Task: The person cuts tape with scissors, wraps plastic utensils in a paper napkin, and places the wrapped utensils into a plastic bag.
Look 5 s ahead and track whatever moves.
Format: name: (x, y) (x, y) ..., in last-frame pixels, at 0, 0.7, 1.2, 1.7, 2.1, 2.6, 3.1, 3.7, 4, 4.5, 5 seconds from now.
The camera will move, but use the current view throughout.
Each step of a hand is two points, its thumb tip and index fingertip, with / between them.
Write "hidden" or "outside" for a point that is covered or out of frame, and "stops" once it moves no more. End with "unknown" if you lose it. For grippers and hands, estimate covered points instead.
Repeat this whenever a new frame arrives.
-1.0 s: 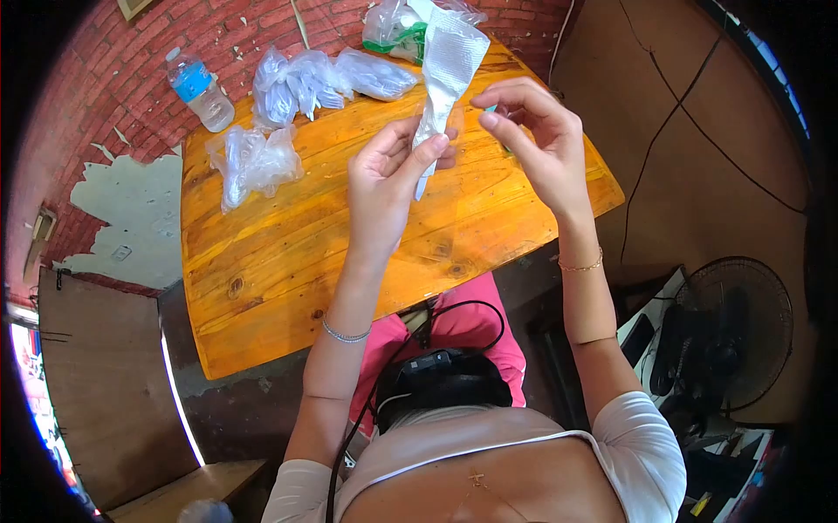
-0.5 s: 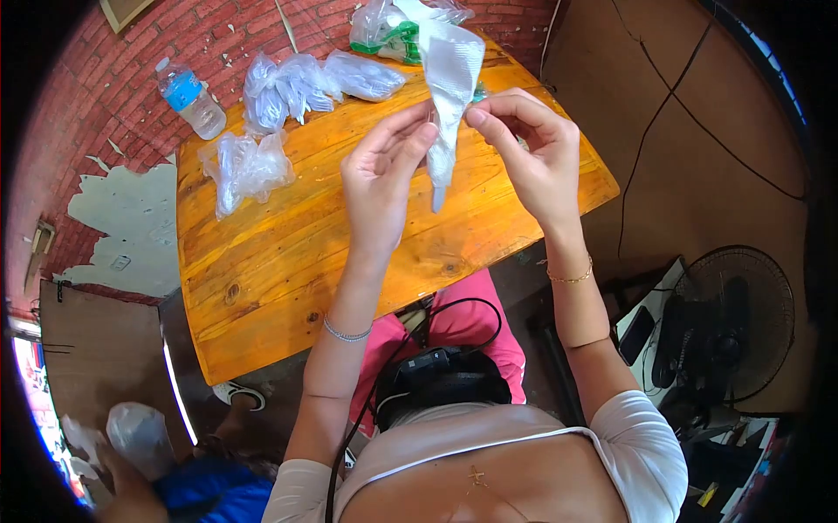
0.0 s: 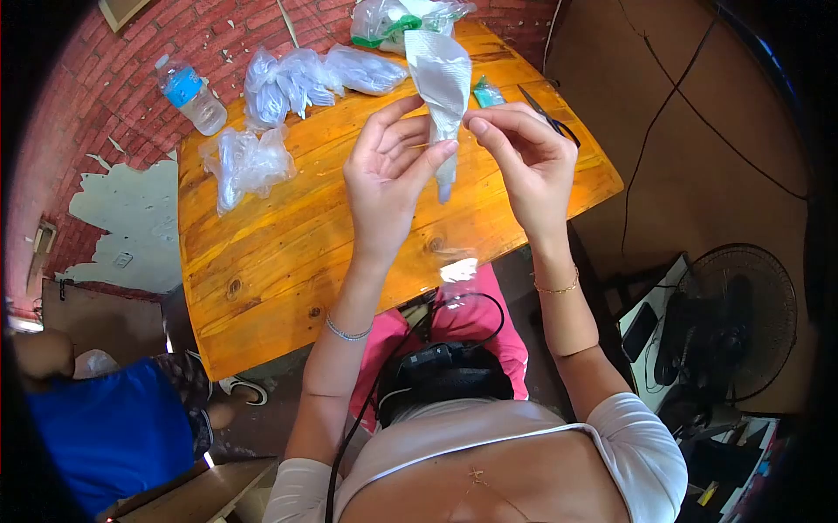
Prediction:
plastic utensils wrapped in white napkin: (444, 107) (473, 133) (497, 133) (484, 127) (466, 123) (455, 140) (451, 131) (448, 133) (444, 141) (439, 149) (438, 172)
small clear plastic bag: (450, 160) (471, 168) (490, 167) (481, 165) (466, 162) (453, 176) (439, 165) (437, 164) (437, 164) (437, 165) (438, 172)
left hand: (449, 145)/(421, 101) (491, 176)/(494, 165) (506, 181)/(510, 173) (506, 178)/(503, 175) (498, 178)/(497, 171) (463, 163)/(491, 162) (451, 167)/(431, 140) (446, 165)/(419, 139) (452, 163)/(427, 135) (465, 175)/(459, 162) (485, 192)/(442, 154)
right hand: (477, 126)/(473, 119) (505, 146)/(504, 136) (520, 149)/(530, 136) (518, 135)/(528, 121) (498, 130)/(511, 117) (486, 130)/(500, 120) (478, 148)/(481, 130) (477, 133)/(489, 125) (469, 129)/(479, 116) (466, 141)/(473, 126) (456, 131)/(457, 103)

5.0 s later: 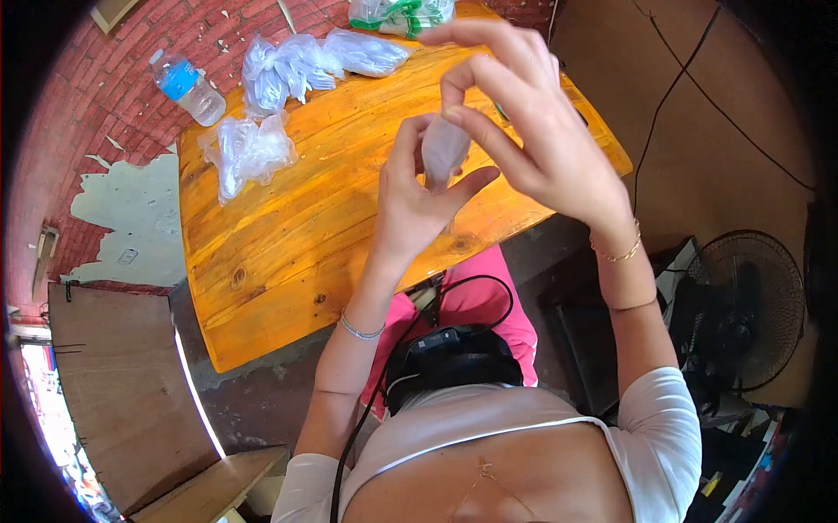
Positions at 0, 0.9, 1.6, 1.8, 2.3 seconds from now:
plastic utensils wrapped in white napkin: (443, 150) (400, 213) (396, 187) (395, 200) (417, 204)
small clear plastic bag: (443, 150) (396, 187) (386, 165) (387, 175) (400, 175)
left hand: (493, 171)/(447, 132) (414, 189)/(431, 162) (372, 154)/(366, 135) (367, 151)/(367, 135) (369, 143)/(397, 138)
right hand: (461, 105)/(461, 76) (394, 117)/(386, 119) (383, 123)/(383, 112) (387, 107)/(384, 99) (409, 92)/(387, 95)

